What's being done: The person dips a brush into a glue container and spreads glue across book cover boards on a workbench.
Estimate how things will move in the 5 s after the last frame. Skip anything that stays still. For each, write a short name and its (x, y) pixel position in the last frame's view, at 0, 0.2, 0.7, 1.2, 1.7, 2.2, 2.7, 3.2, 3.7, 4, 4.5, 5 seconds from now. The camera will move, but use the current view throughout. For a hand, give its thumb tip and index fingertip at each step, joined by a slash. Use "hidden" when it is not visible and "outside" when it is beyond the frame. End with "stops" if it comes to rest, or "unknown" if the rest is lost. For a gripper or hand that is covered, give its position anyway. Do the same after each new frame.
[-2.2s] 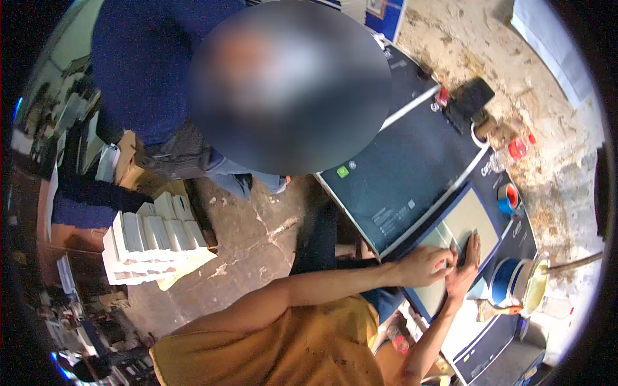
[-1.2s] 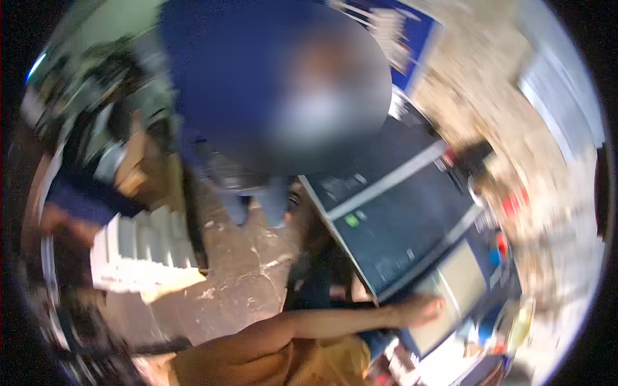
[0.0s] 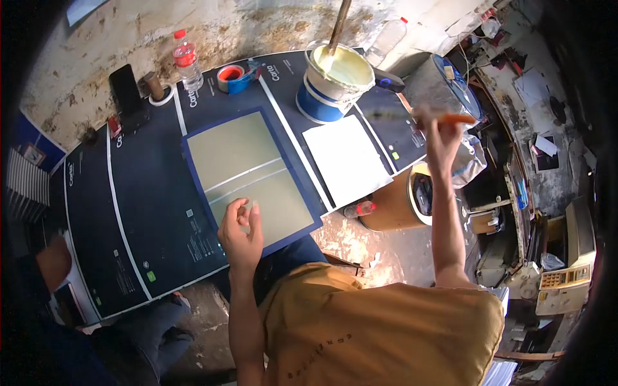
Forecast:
wide glue brush with orange-tipped wooden handle: (420, 117) (398, 49) (374, 46) (393, 51) (399, 78) (342, 54) (282, 118) (272, 188) (290, 200) (344, 173) (264, 129) (270, 117)
left hand: (255, 208)/(246, 201) (255, 207)/(246, 201) (256, 208)/(247, 202) (255, 209)/(246, 203) (253, 209)/(245, 204) (204, 217)/(222, 213) (216, 214)/(227, 212) (202, 229)/(219, 207) (201, 228)/(222, 208) (201, 230)/(227, 210) (232, 213)/(238, 215) (220, 221)/(238, 217)
right hand: (421, 108)/(420, 112) (398, 44)/(400, 47) (366, 34)/(370, 46) (387, 41)/(390, 51) (404, 60)/(404, 72) (350, 32)/(344, 46) (280, 112)/(282, 108) (272, 182)/(278, 181) (285, 196)/(291, 193) (339, 165)/(344, 166) (260, 136)/(260, 127) (268, 116)/(267, 106)

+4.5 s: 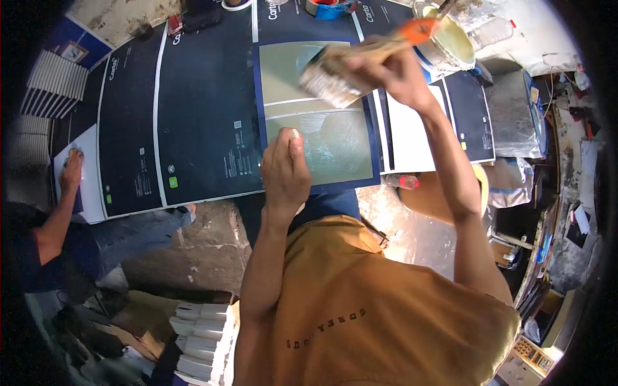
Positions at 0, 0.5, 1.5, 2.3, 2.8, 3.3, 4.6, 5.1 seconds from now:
wide glue brush with orange-tipped wooden handle: (365, 58) (367, 50) (268, 30) (336, 8) (408, 51) (429, 75) (358, 157) (372, 156)
left hand: (295, 137)/(299, 142) (278, 141)/(297, 144) (264, 152)/(296, 150) (263, 145)/(296, 149) (265, 145)/(291, 150) (250, 151)/(286, 146) (228, 175)/(276, 158) (240, 165)/(285, 158)
right hand: (355, 64)/(356, 56) (364, 48)/(364, 39) (264, 28)/(266, 22) (331, 13)/(332, 7) (387, 48)/(392, 50) (413, 59)/(420, 53) (351, 149)/(359, 144) (365, 150)/(373, 140)

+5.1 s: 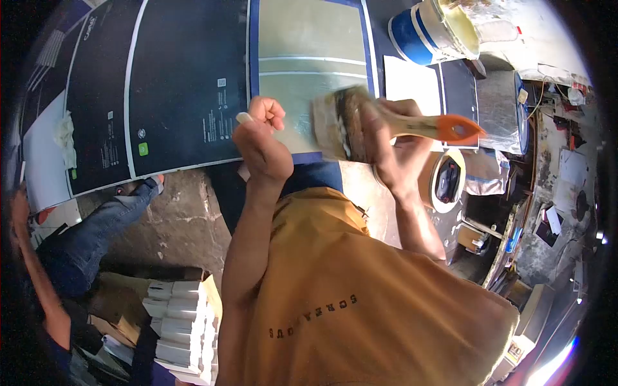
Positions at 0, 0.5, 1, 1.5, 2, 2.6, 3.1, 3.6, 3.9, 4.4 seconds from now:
wide glue brush with orange-tipped wooden handle: (386, 125) (417, 80) outside outside (270, 99) (277, 146) (310, 184) (312, 240) (288, 224) (324, 224)
left hand: (236, 121)/(283, 119) (247, 115)/(285, 119) (264, 108)/(287, 120) (133, 61)/(193, 40) outside outside outside outside outside outside
right hand: (380, 118)/(388, 109) (406, 76)/(407, 67) outside outside (277, 89)/(251, 76) (284, 149)/(261, 139) (315, 185)/(292, 166) (315, 224)/(296, 216) (299, 219)/(282, 211) (323, 208)/(311, 195)

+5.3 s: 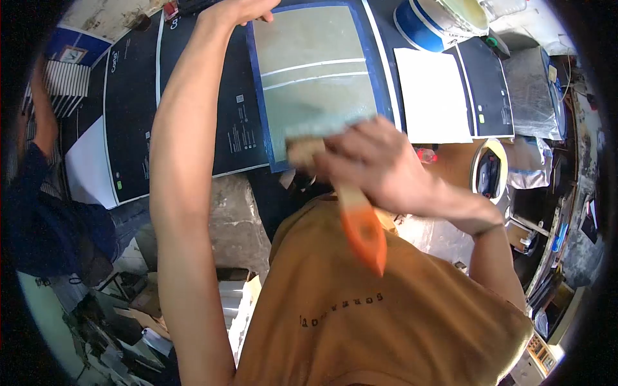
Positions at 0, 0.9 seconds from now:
wide glue brush with orange-tipped wooden handle: (343, 183) (347, 93)
right hand: (338, 179)/(321, 164) (356, 104)/(334, 92)

